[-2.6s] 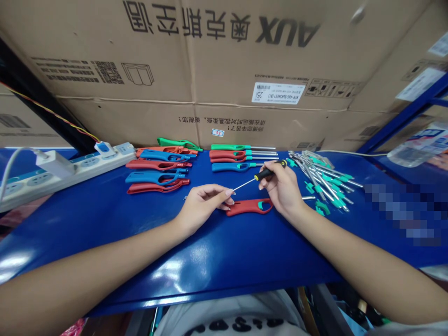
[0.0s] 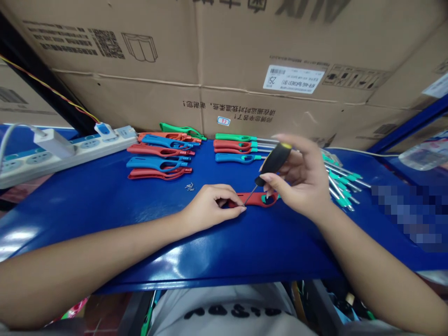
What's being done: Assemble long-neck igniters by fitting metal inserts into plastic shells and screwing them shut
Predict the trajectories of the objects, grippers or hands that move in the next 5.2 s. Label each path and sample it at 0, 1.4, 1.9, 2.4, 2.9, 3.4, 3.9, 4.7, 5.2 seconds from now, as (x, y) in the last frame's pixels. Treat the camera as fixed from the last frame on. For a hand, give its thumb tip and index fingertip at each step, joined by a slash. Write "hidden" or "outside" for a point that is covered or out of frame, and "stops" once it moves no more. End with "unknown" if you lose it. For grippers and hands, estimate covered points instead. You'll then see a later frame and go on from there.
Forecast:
black and yellow screwdriver: (268, 168) (260, 174) (260, 175) (247, 171) (250, 175) (252, 173) (251, 174) (259, 186) (254, 179)
left hand: (246, 210)/(245, 209) (241, 215)/(249, 201) (241, 215)/(249, 201) (240, 214)/(249, 203) (240, 214)/(248, 204) (243, 214)/(250, 202) stops
right hand: (262, 182)/(277, 140) (252, 182)/(269, 145) (251, 184)/(267, 148) (246, 187)/(245, 147) (234, 189)/(236, 158) (252, 179)/(246, 151) (261, 171)/(244, 148) (251, 186)/(245, 168) (267, 174)/(248, 152)

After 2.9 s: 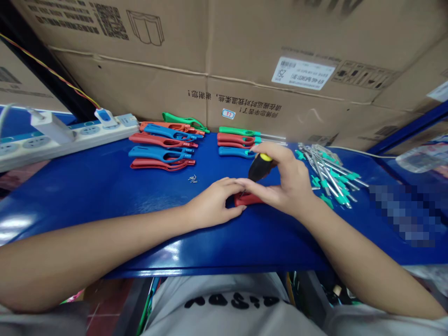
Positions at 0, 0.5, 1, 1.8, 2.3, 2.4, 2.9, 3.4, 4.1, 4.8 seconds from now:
black and yellow screwdriver: (259, 168) (261, 166) (260, 167) (267, 179) (263, 171) (257, 166) (261, 163) (267, 170) (258, 164) (264, 177)
right hand: (241, 181)/(247, 149) (260, 172)/(256, 143) (270, 164)/(255, 140) (259, 179)/(255, 161) (276, 167)/(260, 144) (271, 163)/(256, 137) (259, 159)/(258, 141) (254, 174)/(256, 146) (269, 161)/(252, 137) (270, 172)/(253, 155)

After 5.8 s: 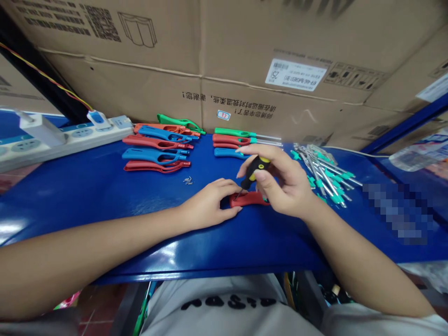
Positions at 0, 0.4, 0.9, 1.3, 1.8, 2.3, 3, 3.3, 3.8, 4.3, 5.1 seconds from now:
black and yellow screwdriver: (253, 172) (256, 181) (248, 180) (247, 171) (247, 169) (246, 175) (241, 180) (249, 171) (336, 135) (317, 149) (323, 148)
red long-neck igniter: (253, 199) (256, 199) (260, 199) (256, 201) (255, 200) (257, 199) (256, 200) (254, 201) (238, 160) (238, 148) (233, 146)
left hand: (239, 209)/(248, 197) (243, 209)/(251, 197) (247, 209)/(250, 197) (244, 210)/(249, 197) (245, 208)/(248, 196) (246, 208)/(249, 197) (246, 209)/(246, 201) (244, 210)/(243, 199) (220, 158)/(222, 160) (225, 149)/(227, 148) (200, 136)/(197, 134)
right hand: (254, 174)/(240, 151) (253, 176)/(246, 153) (253, 180)/(243, 145) (262, 167)/(244, 138) (251, 169)/(243, 152) (249, 176)/(242, 163) (246, 183)/(234, 168) (256, 167)/(249, 150) (333, 135)/(336, 128) (317, 147)/(318, 146) (320, 146)/(316, 146)

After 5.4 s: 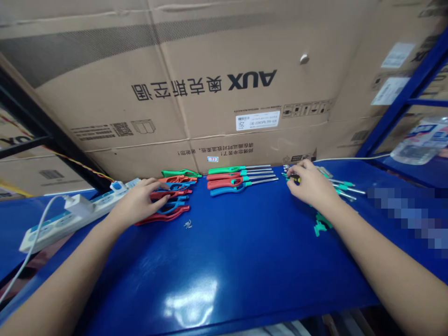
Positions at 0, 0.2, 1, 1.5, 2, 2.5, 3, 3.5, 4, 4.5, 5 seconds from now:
black and yellow screwdriver: (295, 177) (290, 184) (287, 189) (286, 189) (285, 189) (286, 189) (287, 182) (284, 184) (287, 189) stops
red shell half: (162, 195) (165, 195) (164, 194) (166, 192) (168, 189) (168, 193) (166, 189) (161, 185) (229, 211) (237, 215) (238, 205)
red shell half: hidden hidden hidden hidden hidden hidden hidden hidden (230, 215) (235, 224) (243, 224)
left hand: (170, 196)/(169, 192) (162, 199)/(166, 191) (156, 200)/(161, 196) (158, 196)/(162, 194) (159, 195)/(163, 191) (159, 198)/(164, 196) (151, 195)/(162, 187) (152, 190)/(157, 184) (209, 221)/(221, 211) (230, 231)/(236, 213) (235, 235)/(235, 211)
right hand: (290, 179)/(287, 176) (288, 188)/(284, 181) (284, 191)/(282, 184) (283, 191)/(281, 185) (282, 191)/(281, 185) (282, 192)/(281, 185) (281, 181)/(277, 180) (277, 182)/(272, 184) (253, 224)/(243, 194) (250, 227)/(250, 219) (260, 227)/(263, 220)

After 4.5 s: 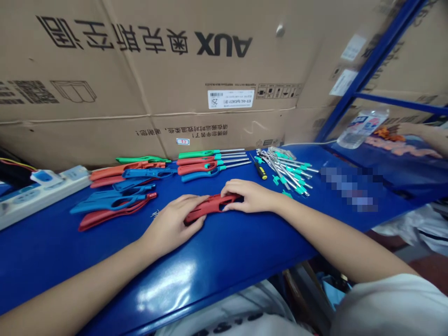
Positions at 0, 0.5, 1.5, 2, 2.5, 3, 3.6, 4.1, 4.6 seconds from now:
red shell half: (211, 201) (213, 190) stops
blue plastic shell: (147, 173) (147, 173) (149, 174) (141, 179) (138, 180) (125, 184) (120, 186) (120, 186) (113, 193)
blue plastic shell: (109, 203) (109, 203) (109, 203) (109, 203) (109, 203) (109, 203) (107, 201) (107, 205) (94, 209)
red plastic shell: (115, 214) (115, 214) (115, 214) (115, 214) (115, 214) (115, 214) (114, 217) (106, 217) (58, 247)
left hand: (204, 216)/(211, 198) (210, 220)/(209, 197) (144, 182)/(151, 171) (130, 172)/(136, 167) (130, 186)/(137, 180) (110, 189)/(121, 180) (104, 223)/(117, 209) (137, 218)/(143, 191) (122, 215)/(122, 202)
right hand: (225, 211)/(224, 203) (234, 209)/(237, 203) (230, 198)/(224, 193) stops

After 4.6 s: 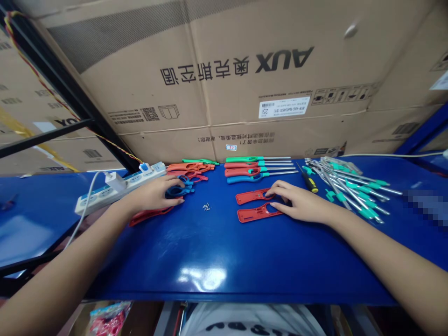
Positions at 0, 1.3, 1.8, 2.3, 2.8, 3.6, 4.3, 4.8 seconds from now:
blue plastic shell: (181, 183) (170, 189) stops
blue plastic shell: (174, 192) (155, 196) stops
orange-red plastic shell: (183, 169) hidden (189, 174) (191, 173) (192, 172) (185, 171) stops
right hand: (272, 205)/(266, 199) (272, 205)/(266, 199) (272, 205)/(266, 199) (272, 205)/(265, 199) (272, 204)/(265, 198) (275, 205)/(270, 200) (321, 163)/(323, 168) (329, 174)/(331, 173)

